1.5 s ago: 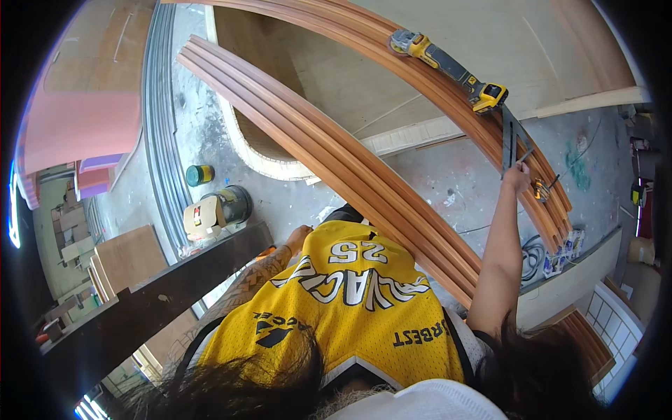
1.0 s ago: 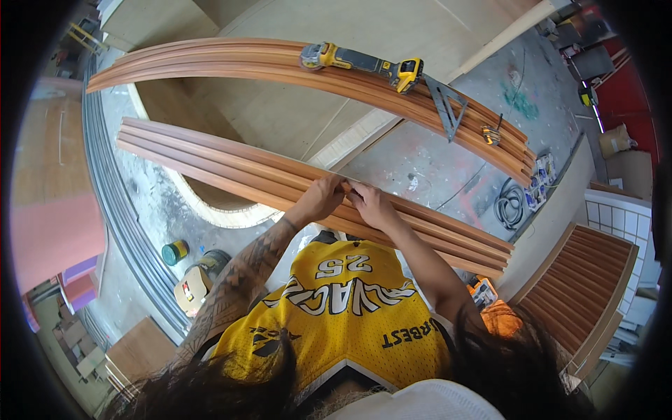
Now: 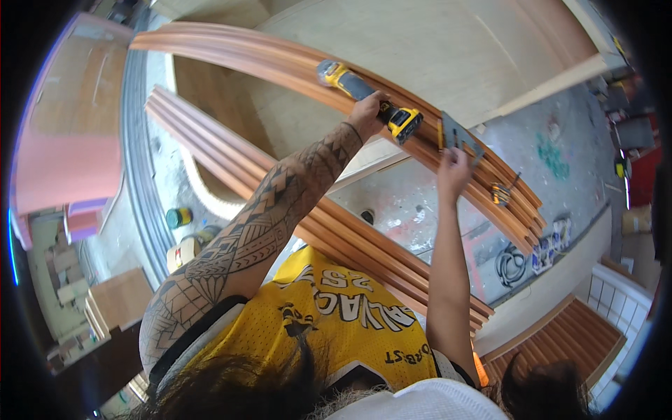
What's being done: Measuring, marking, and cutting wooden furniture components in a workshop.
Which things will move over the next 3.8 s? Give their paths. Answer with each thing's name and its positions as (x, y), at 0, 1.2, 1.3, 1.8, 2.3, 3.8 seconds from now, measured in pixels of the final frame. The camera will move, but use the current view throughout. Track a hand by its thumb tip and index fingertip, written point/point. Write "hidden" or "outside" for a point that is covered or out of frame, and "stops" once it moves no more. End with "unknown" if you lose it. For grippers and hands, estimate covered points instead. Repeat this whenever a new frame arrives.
yellow cordless angle grinder: (366, 97) (208, 241) (215, 238) (251, 221) (244, 214) (244, 181)
shorter fluted wooden panel: (310, 218) (267, 215) (269, 219) (278, 230) (276, 220) (258, 176)
gray metal speed square: (458, 139) (464, 153) stops
left hand: (386, 91)/(385, 95) (207, 251)/(214, 237) (218, 248)/(218, 235) (253, 242)/(252, 227) (247, 233)/(246, 217) (242, 192)/(241, 175)
right hand: (446, 148)/(453, 148) (359, 237)/(385, 235) (359, 240)/(386, 238) (356, 250)/(381, 247) (357, 238)/(383, 236) (345, 196)/(373, 196)

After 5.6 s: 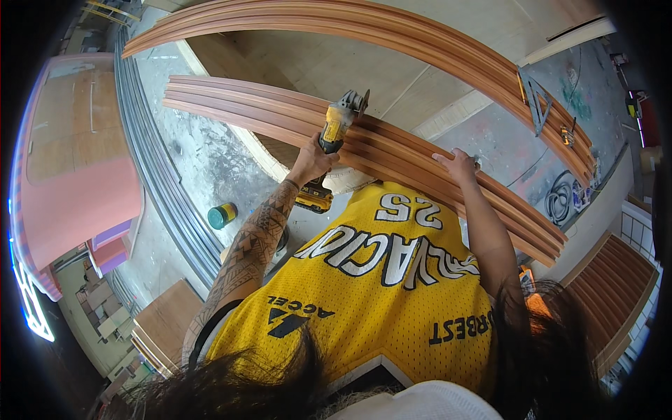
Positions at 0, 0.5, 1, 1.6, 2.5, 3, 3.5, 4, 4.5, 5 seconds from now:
yellow cordless angle grinder: (329, 144) (327, 147) (327, 146) (325, 150) (323, 159) (321, 163) (317, 173) (317, 180) (317, 188) (313, 194)
left hand: (337, 153)/(330, 137) (335, 155)/(329, 140) (335, 155)/(328, 140) (334, 159)/(328, 144) (331, 168)/(324, 153) (329, 175)/(323, 159) (324, 185)/(318, 171) (323, 189)/(316, 175) (324, 199)/(315, 182) (318, 205)/(310, 190)

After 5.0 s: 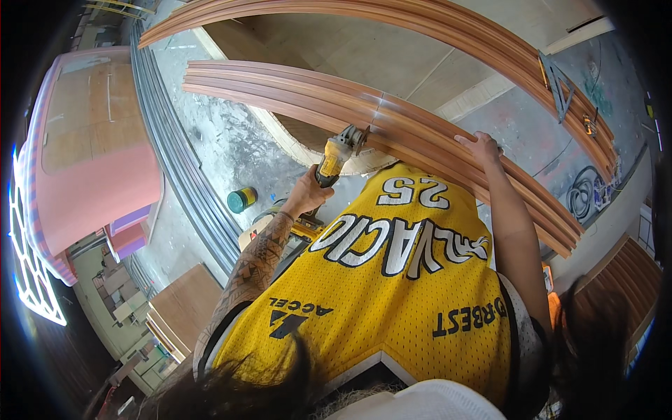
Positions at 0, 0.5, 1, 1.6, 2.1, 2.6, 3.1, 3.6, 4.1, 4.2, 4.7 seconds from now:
yellow cordless angle grinder: (327, 175) (325, 178) (327, 169) (328, 166) (329, 161) (326, 168) (331, 154) (327, 157) (330, 149) stops
left hand: (331, 187)/(324, 171) (330, 189)/(324, 172) (334, 181)/(327, 164) (334, 179)/(327, 163) (336, 175)/(329, 158) (332, 181)/(325, 165) (337, 168)/(330, 151) (334, 170)/(326, 156) (338, 162)/(330, 149) (337, 163)/(329, 150) (340, 160)/(333, 145)

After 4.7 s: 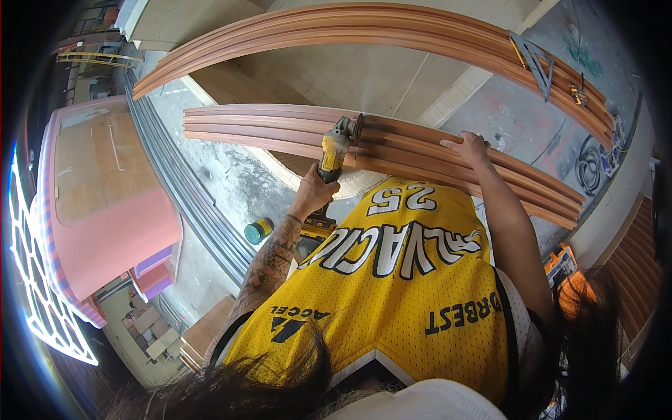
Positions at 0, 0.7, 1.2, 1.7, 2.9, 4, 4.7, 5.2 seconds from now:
yellow cordless angle grinder: (329, 170) (328, 167) (329, 164) (328, 161) (338, 149) stops
shorter fluted wooden panel: (370, 143) (370, 143) (370, 144) (464, 168) stops
left hand: (337, 182)/(329, 169) (338, 178)/(329, 165) (338, 175)/(329, 164) (338, 171)/(329, 162) (348, 159)/(337, 147) stops

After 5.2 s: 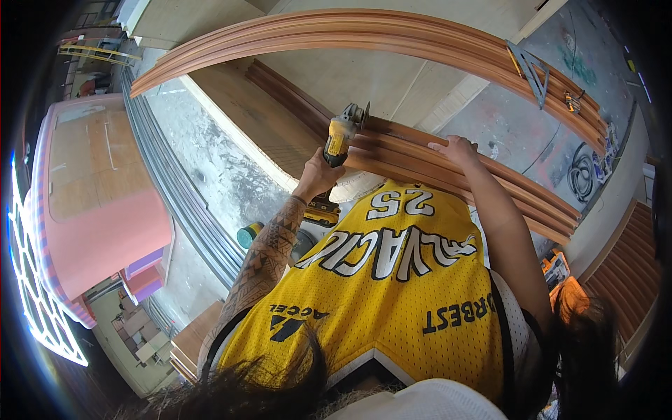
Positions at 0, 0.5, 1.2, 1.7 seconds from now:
yellow cordless angle grinder: (335, 156) (334, 158) (333, 164) (332, 171)
left hand: (342, 165)/(331, 155) (343, 167)/(332, 157) (341, 175)/(330, 163) (340, 181)/(328, 166)

